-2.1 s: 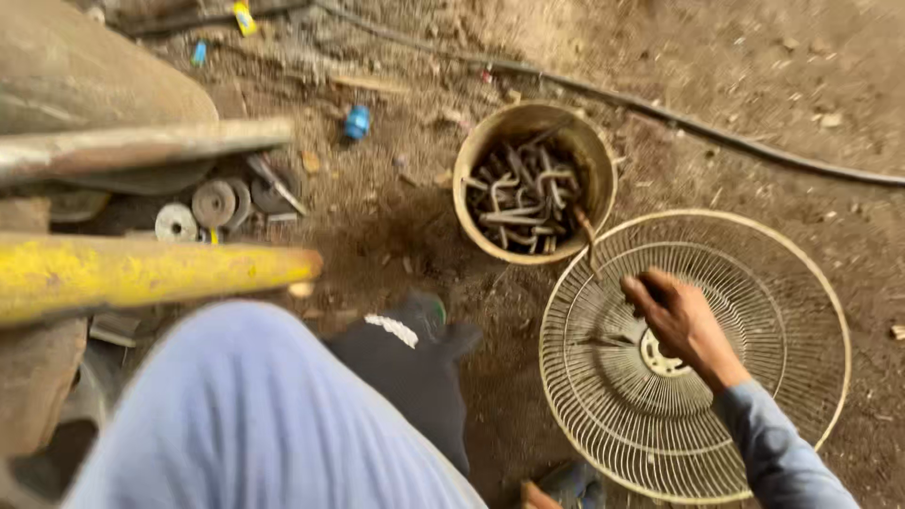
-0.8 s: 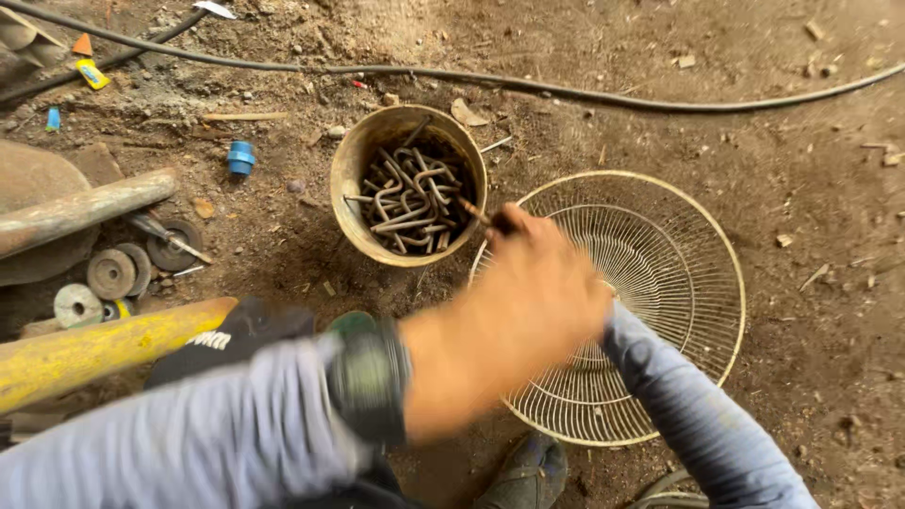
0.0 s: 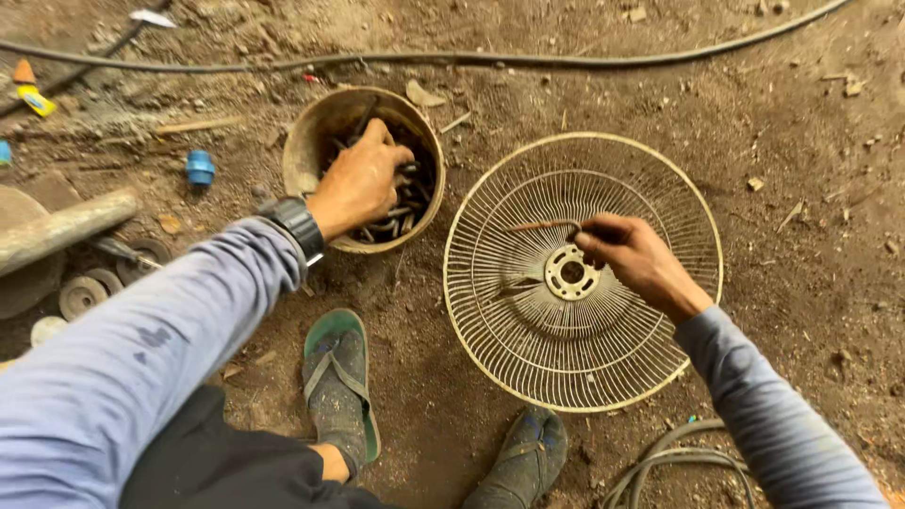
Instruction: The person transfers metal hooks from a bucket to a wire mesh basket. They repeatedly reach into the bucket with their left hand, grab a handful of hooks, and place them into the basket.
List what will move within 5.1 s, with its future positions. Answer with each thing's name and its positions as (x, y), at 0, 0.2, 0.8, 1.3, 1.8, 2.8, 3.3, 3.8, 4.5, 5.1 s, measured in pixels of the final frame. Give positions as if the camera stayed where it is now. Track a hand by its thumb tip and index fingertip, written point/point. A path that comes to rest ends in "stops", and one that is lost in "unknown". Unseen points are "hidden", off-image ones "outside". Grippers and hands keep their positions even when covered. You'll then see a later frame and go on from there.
round tan bucket: (363, 170) (363, 170) (363, 170) (363, 170) (363, 170) (363, 170) (367, 167) (400, 173) (424, 186) (415, 181)
rusty metal hook: (549, 226) (559, 240) (552, 267) (547, 275) (544, 275) (524, 275) stops
bent metal hook: hidden hidden hidden hidden (415, 92) (574, 267) hidden hidden hidden hidden
small bunch of bent metal hooks: hidden hidden hidden hidden hidden hidden hidden hidden (456, 196) (487, 197)
left hand: (398, 183)/(408, 161) (407, 188)/(408, 168) (409, 180)/(410, 164) (411, 176)/(410, 162) (455, 99)/(453, 97) (384, 167)/(419, 150) (355, 101)/(339, 82) (396, 98)/(391, 95) (438, 116)/(428, 103) (424, 102)/(414, 109)
right hand: (582, 241)/(575, 247) (590, 253)/(582, 255) (580, 287)/(573, 287) (574, 286)/(574, 285) (570, 288)/(569, 283) (580, 279)/(586, 267) (445, 201)/(425, 180) (463, 195)/(427, 172) (493, 217)/(478, 189) (512, 218)/(508, 218)

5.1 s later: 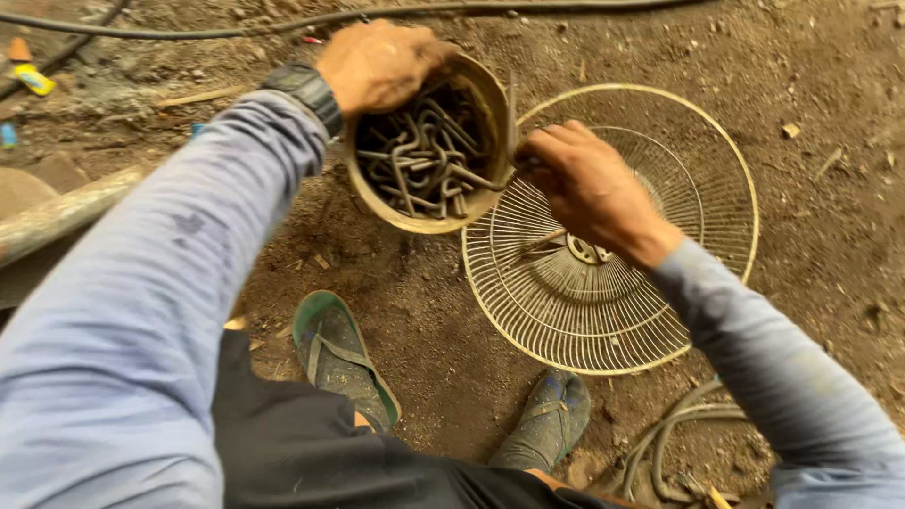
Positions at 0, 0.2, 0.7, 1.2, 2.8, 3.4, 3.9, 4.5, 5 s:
round tan bucket: (428, 141) (428, 144) (327, 107) (309, 95) (338, 107) (319, 107) (254, 98) (264, 108) (253, 105)
round wire fan-guard basket: (607, 230) (607, 230) (573, 234) (478, 225) (450, 226) stops
small bunch of bent metal hooks: (506, 153) (591, 225) (422, 253) stops
small bunch of bent metal hooks: hidden hidden hidden hidden (349, 79) (359, 78) (313, 109) (450, 243) (450, 243)
left hand: (434, 54)/(424, 63) (430, 55)/(419, 61) (291, 56)/(302, 34) (256, 32)/(260, 20) (332, 33)/(302, 35) (356, 37)/outside (301, 48)/(284, 37) (299, 139)/(296, 106) (299, 117)/(296, 125)
right hand: (533, 174)/(529, 175) (612, 229)/(610, 210) (716, 202)/(720, 186) (533, 104)/(536, 99) (365, 96)/(366, 97) (364, 92)/(374, 109) (342, 104)/(342, 114) (494, 221)/(496, 207) (469, 219)/(466, 209)

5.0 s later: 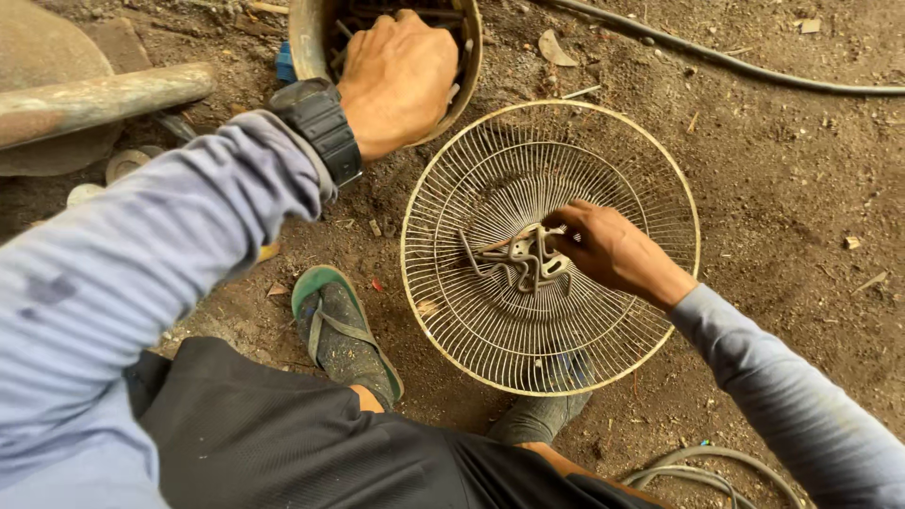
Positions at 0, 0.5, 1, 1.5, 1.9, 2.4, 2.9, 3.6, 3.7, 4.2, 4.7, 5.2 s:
round tan bucket: (385, 57) (387, 49) (407, 98) (400, 159) stops
round wire fan-guard basket: (549, 247) (549, 247) (589, 221) (618, 204) stops
bent metal hook: hidden hidden hidden (476, 194) (590, 210) (589, 230) hidden hidden hidden hidden hidden hidden
small bunch of bent metal hooks: hidden hidden hidden hidden hidden hidden hidden (539, 155) (539, 161) (590, 213) hidden hidden
small bunch of bent metal hooks: hidden hidden hidden hidden hidden hidden hidden hidden hidden hidden (443, 147) (572, 153)
left hand: (423, 84)/(415, 90) (411, 173)/(413, 131) (398, 193)/(400, 199) (438, 204)/(441, 205) (570, 225)/(595, 207) (413, 165)/(427, 162) (417, 158)/(424, 157) (557, 152)/(580, 142) (556, 134)/(570, 111) (441, 194)/(452, 136) (430, 140)/(448, 144) (595, 163)/(584, 161)
right hand: (552, 241)/(547, 227) (483, 154)/(490, 129) (729, 180)/(744, 195) (619, 181)/(638, 126) (587, 214)/(578, 186) (637, 210)/(646, 182) (598, 228)/(599, 210) (524, 174)/(519, 136) (549, 178)/(540, 169) (616, 221)/(621, 195) (587, 213)/(584, 189) (566, 204)/(548, 163)

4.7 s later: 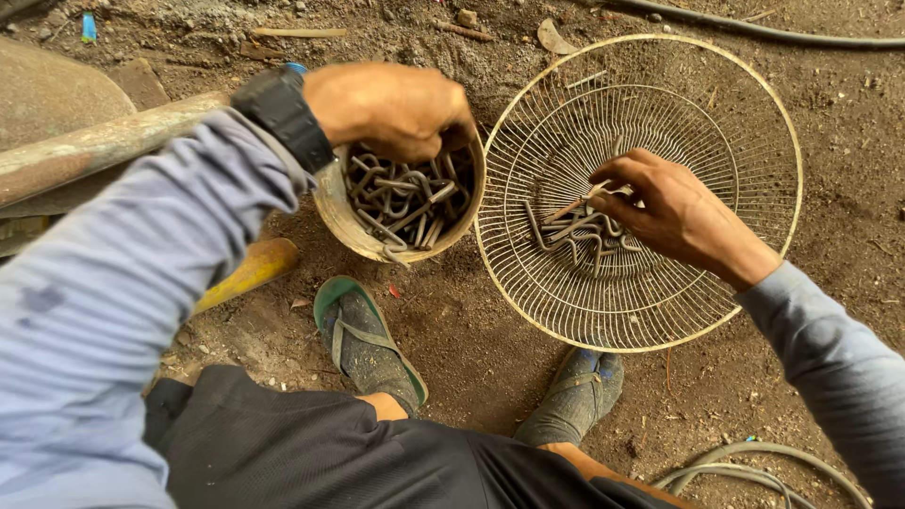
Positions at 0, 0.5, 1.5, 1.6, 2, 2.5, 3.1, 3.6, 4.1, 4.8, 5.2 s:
small bunch of bent metal hooks: (441, 153) (571, 148) (603, 190) (603, 190) hidden hidden hidden hidden hidden hidden hidden
small bunch of bent metal hooks: hidden hidden hidden hidden (416, 175) (518, 172) (604, 216) hidden hidden hidden hidden
small bunch of bent metal hooks: hidden hidden hidden hidden hidden hidden hidden (436, 156) (561, 158) (614, 217) hidden
left hand: (426, 147)/(446, 149) (591, 158)/(581, 156) (424, 200)/(456, 169) (413, 209)/(460, 178) (395, 153)/(431, 139) (539, 172)/(551, 134) (433, 149)/(437, 141) (420, 154)/(451, 140) (575, 153)/(590, 132) (506, 145)/(507, 114) (508, 159)/(514, 134)
right hand: (595, 207)/(592, 182) (565, 202)/(546, 160) (606, 231)/(602, 197) (607, 232)/(601, 200) (587, 217)/(583, 194) (555, 167)/(557, 174) (621, 204)/(626, 183) (591, 212)/(590, 186) (565, 191)/(550, 166) (556, 326)/(569, 335) (567, 339)/(569, 315)

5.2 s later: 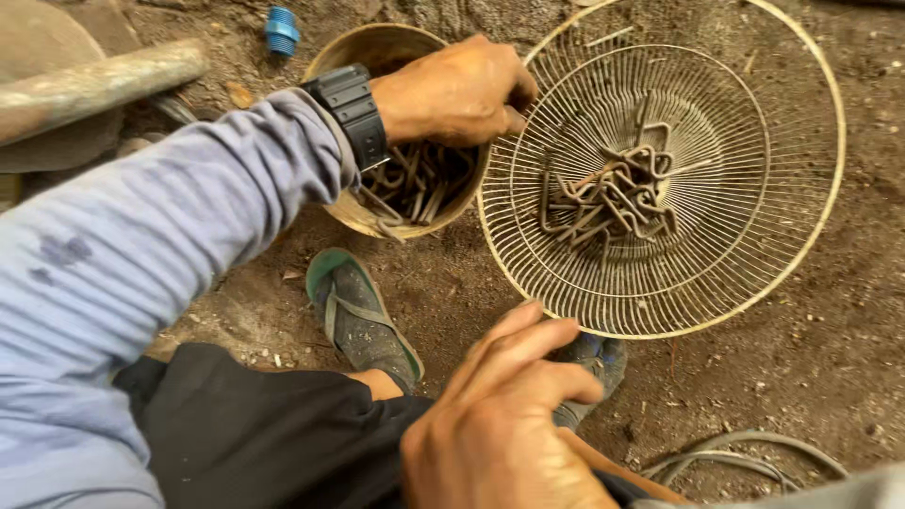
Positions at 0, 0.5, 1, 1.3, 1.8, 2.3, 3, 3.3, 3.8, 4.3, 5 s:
small bunch of bent metal hooks: hidden hidden hidden (430, 148) (545, 151) (609, 197) hidden hidden hidden hidden hidden
small bunch of bent metal hooks: hidden hidden hidden hidden hidden hidden (396, 108) (484, 142) (619, 146) (594, 183) hidden
left hand: (518, 127)/(527, 99) (423, 137)/(425, 135) (405, 156)/(444, 159) (421, 140)/(455, 137) (568, 149)/(573, 148) (431, 139)/(445, 93) (394, 94)/(420, 91) (483, 129)/(479, 142) (438, 93)/(437, 84) (406, 108)/(423, 104) (436, 127)/(450, 113)
right hand: (575, 331)/(579, 305) (640, 325)/(642, 339) (586, 267)/(557, 247) (568, 214)/(569, 198) (577, 157)/(575, 159) (659, 179)/(673, 149) (612, 163)/(611, 147) (563, 176)/(553, 118) (634, 165)/(623, 174) (608, 199)/(612, 160) (598, 211)/(594, 174)

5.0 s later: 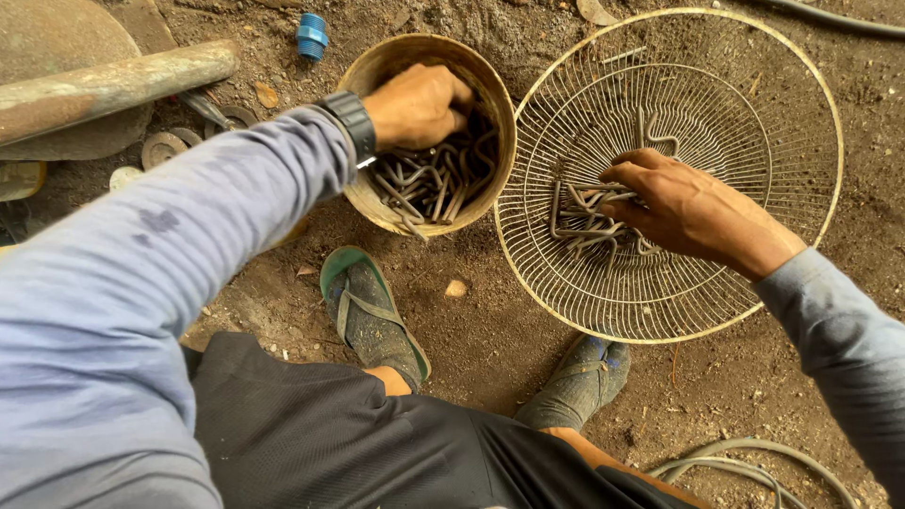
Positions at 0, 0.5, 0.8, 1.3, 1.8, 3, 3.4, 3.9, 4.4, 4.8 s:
small bunch of bent metal hooks: hidden (472, 115) (565, 131) (544, 189) (612, 192) hidden hidden hidden hidden hidden
small bunch of bent metal hooks: hidden hidden hidden hidden hidden (568, 123) (623, 166) (595, 226) hidden hidden
left hand: (458, 131)/(471, 118) (514, 112)/(510, 130) (603, 153)/(603, 128) (534, 138)/(542, 126) (436, 158)/(463, 131) (564, 112)/(574, 90) (456, 127)/(472, 113) (437, 162)/(466, 125) (465, 152)/(458, 143) (439, 170)/(470, 140)
right hand: (611, 216)/(608, 182) (578, 189)/(572, 141) (572, 165)/(570, 138) (590, 177)/(587, 196) (641, 202)/(649, 178) (545, 155)/(529, 132) (619, 186)/(611, 173) (600, 193)/(597, 175) (584, 199)/(581, 184) (605, 162)/(599, 159)

